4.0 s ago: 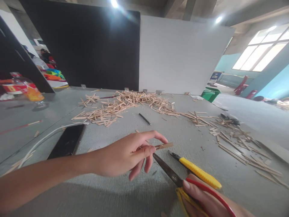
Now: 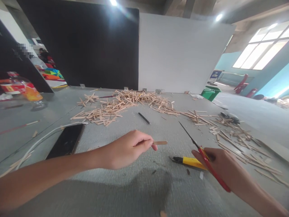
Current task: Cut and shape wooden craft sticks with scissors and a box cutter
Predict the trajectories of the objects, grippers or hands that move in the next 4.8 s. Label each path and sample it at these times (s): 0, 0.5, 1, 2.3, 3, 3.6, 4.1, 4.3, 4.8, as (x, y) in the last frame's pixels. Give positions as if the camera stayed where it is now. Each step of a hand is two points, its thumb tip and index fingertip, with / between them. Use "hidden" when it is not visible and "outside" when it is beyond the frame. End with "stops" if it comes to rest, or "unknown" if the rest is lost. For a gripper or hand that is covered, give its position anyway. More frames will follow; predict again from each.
scissors with red and yellow handles: (204, 157) (199, 142) (197, 145) stops
yellow and black box cutter: (190, 162) (190, 162) (187, 151) (170, 152) (138, 138) (151, 137) (159, 147) (160, 147) (163, 150)
wooden craft stick: (158, 143) (156, 154) (148, 152) (156, 145) (155, 157) (154, 142) stops
left hand: (155, 141)/(155, 153) (161, 152)/(153, 152) (156, 141)/(153, 141) (160, 153)/(158, 165) (165, 164)/(156, 167) (156, 150)/(159, 151) (157, 148)/(157, 152) (157, 149)/(158, 150) (157, 154)/(158, 151)
right hand: (191, 151)/(207, 166) (201, 144)/(205, 149) (190, 156)/(189, 156) (197, 160)/(186, 151) (162, 150)/(165, 144) (174, 141)/(173, 132) (165, 160)/(163, 152) (165, 158)/(164, 151) (164, 157)/(162, 152)

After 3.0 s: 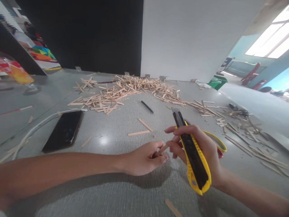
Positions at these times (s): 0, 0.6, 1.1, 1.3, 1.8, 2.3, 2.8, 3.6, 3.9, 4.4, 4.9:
yellow and black box cutter: hidden hidden (188, 148) (187, 148) (193, 153) (203, 162) (211, 174) hidden hidden (213, 144) hidden
wooden craft stick: (163, 149) (160, 133) (161, 134) (160, 135) (160, 134) (158, 135) (158, 135) (156, 133) (158, 130) (158, 127) (160, 134)
left hand: (174, 158)/(162, 159) (163, 141)/(165, 143) (164, 139)/(163, 144) (163, 140)/(164, 142) (163, 146)/(164, 143) (163, 147)/(163, 143) (165, 148)/(163, 141) (164, 142)/(162, 141) (164, 138)/(163, 145) (163, 135)/(162, 148) (160, 141)/(165, 141)
right hand: (171, 143)/(176, 137) (185, 133)/(184, 123) (172, 152)/(171, 145) (172, 150)/(171, 144) (171, 149)/(169, 144) (169, 147)/(168, 146) (167, 151)/(167, 148) (172, 139)/(169, 140) (172, 141)/(171, 141) (173, 140)/(167, 133) (184, 136)/(179, 128)

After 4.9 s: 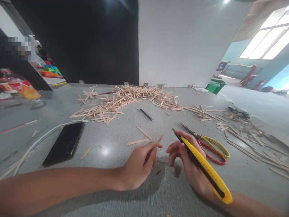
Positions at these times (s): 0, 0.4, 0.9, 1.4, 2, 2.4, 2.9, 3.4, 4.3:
yellow and black box cutter: (202, 165) (194, 169) (195, 169) (194, 170) (206, 166) (201, 182) (201, 184) (196, 188) (189, 182)
wooden craft stick: (158, 142) (167, 153) (166, 153) (169, 159) (159, 141) (160, 142) (161, 144) (161, 145) (159, 140)
left hand: (158, 149)/(163, 149) (164, 160)/(171, 156) (163, 151)/(164, 164) (171, 168)/(161, 171) (164, 148)/(160, 141) (164, 151)/(161, 145) (163, 155)/(163, 147) (164, 157)/(164, 149) (163, 149)/(160, 145)
right hand: (181, 143)/(175, 135) (171, 147)/(169, 139) (171, 146)/(169, 138) (170, 147)/(168, 139) (170, 153)/(168, 149) (166, 158)/(169, 154) (166, 160)/(169, 157) (165, 161)/(166, 160) (165, 157)/(168, 149)

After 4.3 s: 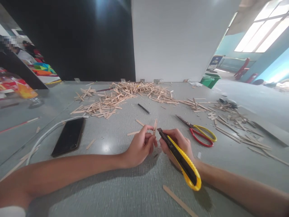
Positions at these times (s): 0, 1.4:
yellow and black box cutter: (180, 158) (165, 143)
wooden craft stick: (155, 128) (148, 126)
right hand: (160, 141)/(163, 135) (168, 142)/(164, 126)

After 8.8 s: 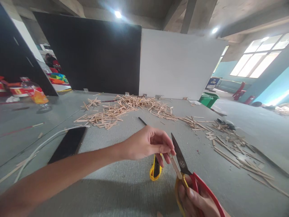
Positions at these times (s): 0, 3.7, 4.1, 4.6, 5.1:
wooden craft stick: (174, 164) (158, 166) (161, 161) (156, 154) hidden
left hand: (177, 151)/(175, 153) (167, 145)/(162, 157) (170, 142)/(166, 150) (168, 146)/(163, 160) (144, 132)/(142, 131)

